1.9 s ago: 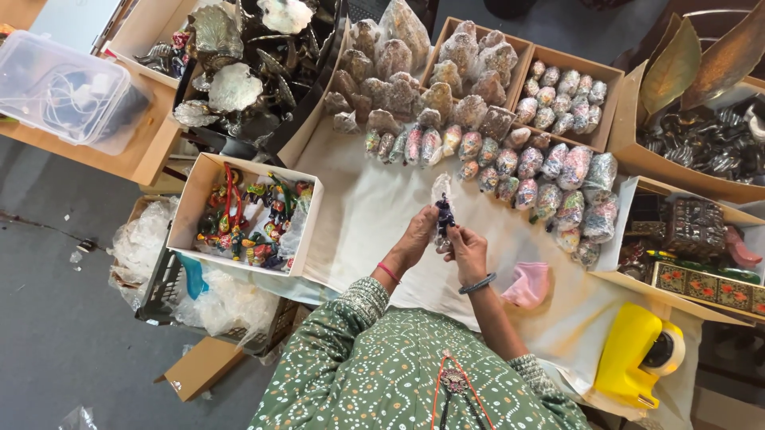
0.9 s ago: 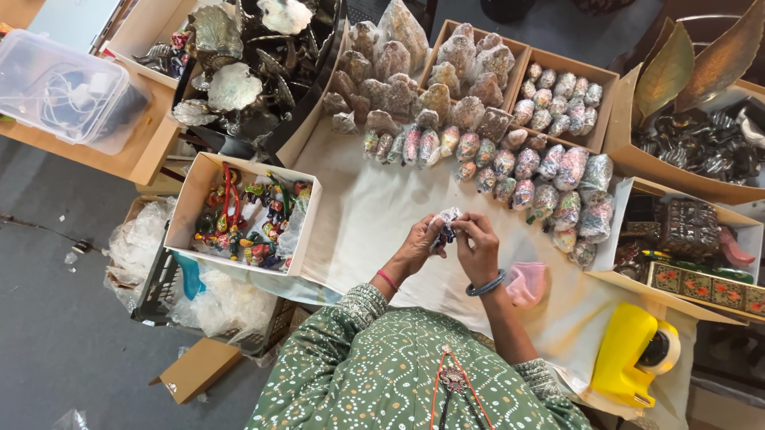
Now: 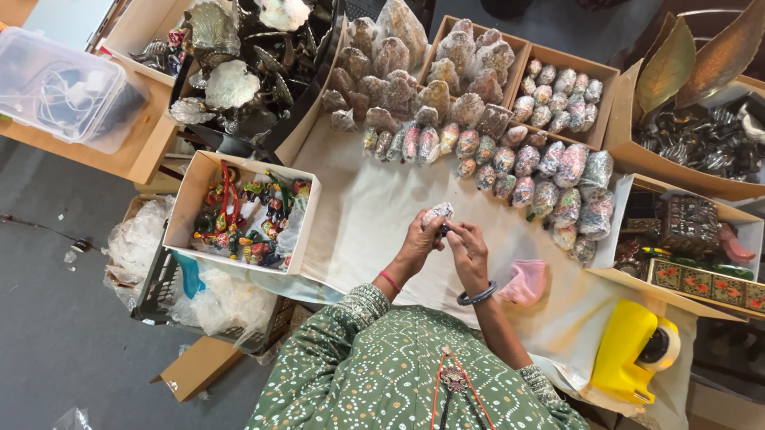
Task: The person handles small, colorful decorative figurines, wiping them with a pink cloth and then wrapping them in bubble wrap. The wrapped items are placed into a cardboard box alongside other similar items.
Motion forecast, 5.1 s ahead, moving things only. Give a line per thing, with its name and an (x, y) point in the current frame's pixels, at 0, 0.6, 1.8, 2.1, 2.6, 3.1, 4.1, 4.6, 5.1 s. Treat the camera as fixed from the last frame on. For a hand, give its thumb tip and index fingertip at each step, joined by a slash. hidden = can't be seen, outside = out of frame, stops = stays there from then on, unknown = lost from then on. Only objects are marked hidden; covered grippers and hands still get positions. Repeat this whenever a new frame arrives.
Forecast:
dark blue figurine in bubble wrap: (439, 221) (438, 224) (440, 224) (446, 221) (449, 232) (464, 227) stops
left hand: (440, 217)/(442, 214) (438, 217)/(447, 222) (440, 219)/(446, 214) (450, 223)/(451, 213) (438, 227)/(450, 205) (437, 226)/(444, 206) (461, 248)/(464, 223) (439, 227)/(439, 211) (450, 234)/(453, 228)
right hand: (448, 236)/(448, 224) (448, 243)/(449, 234) (452, 236)/(450, 227) (455, 228)/(452, 227) (458, 223)/(469, 200) (479, 219)/(474, 208) (480, 218)/(479, 212) (483, 223)/(479, 221) (482, 225)/(471, 224)

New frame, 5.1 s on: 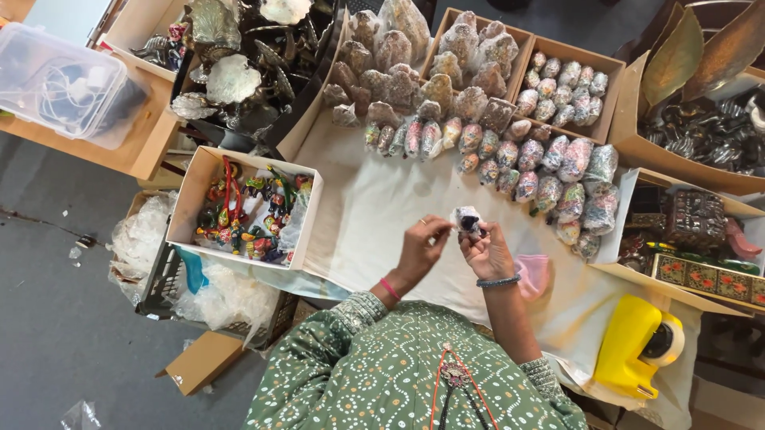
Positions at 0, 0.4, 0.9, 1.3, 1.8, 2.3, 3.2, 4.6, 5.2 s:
dark blue figurine in bubble wrap: (469, 222) (462, 222) (463, 227) (464, 225) (464, 231) (467, 228) (456, 226) stops
left hand: (450, 232)/(452, 226) (455, 238)/(463, 223) (456, 227)/(447, 227) (458, 227)/(457, 218) (450, 230)/(457, 226) (458, 230)/(477, 217) (451, 223)/(463, 214) (450, 224)/(459, 215) (456, 234)/(457, 217)
right hand: (482, 222)/(471, 221) (476, 226)/(471, 225) (477, 227)/(468, 227) (476, 224)/(469, 225) (474, 230)/(467, 232) (473, 221)/(472, 223) (477, 226)/(473, 215) (459, 237)/(464, 224) (461, 230)/(463, 230)

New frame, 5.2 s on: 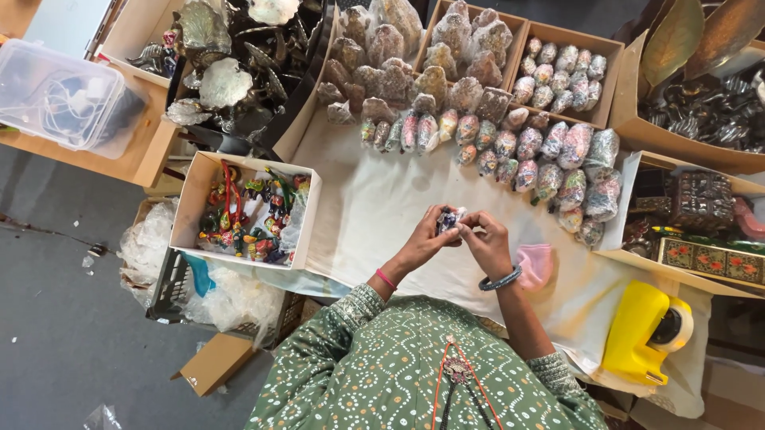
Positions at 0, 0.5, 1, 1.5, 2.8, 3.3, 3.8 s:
dark blue figurine in bubble wrap: (451, 222) (453, 223) (454, 224) (452, 223) (454, 240) (464, 248) (464, 249)
left hand: (456, 229)/(457, 212) (452, 226)/(455, 214) (457, 233)/(462, 218) (458, 233)/(460, 216) (461, 252)/(464, 226) (469, 257)/(472, 238) (474, 255)/(471, 248)
right hand: (461, 225)/(464, 224) (457, 235)/(463, 221) (461, 235)/(462, 224) (460, 232)/(458, 222) (465, 248)/(465, 230) (475, 253)/(475, 238) (475, 254)/(476, 242)

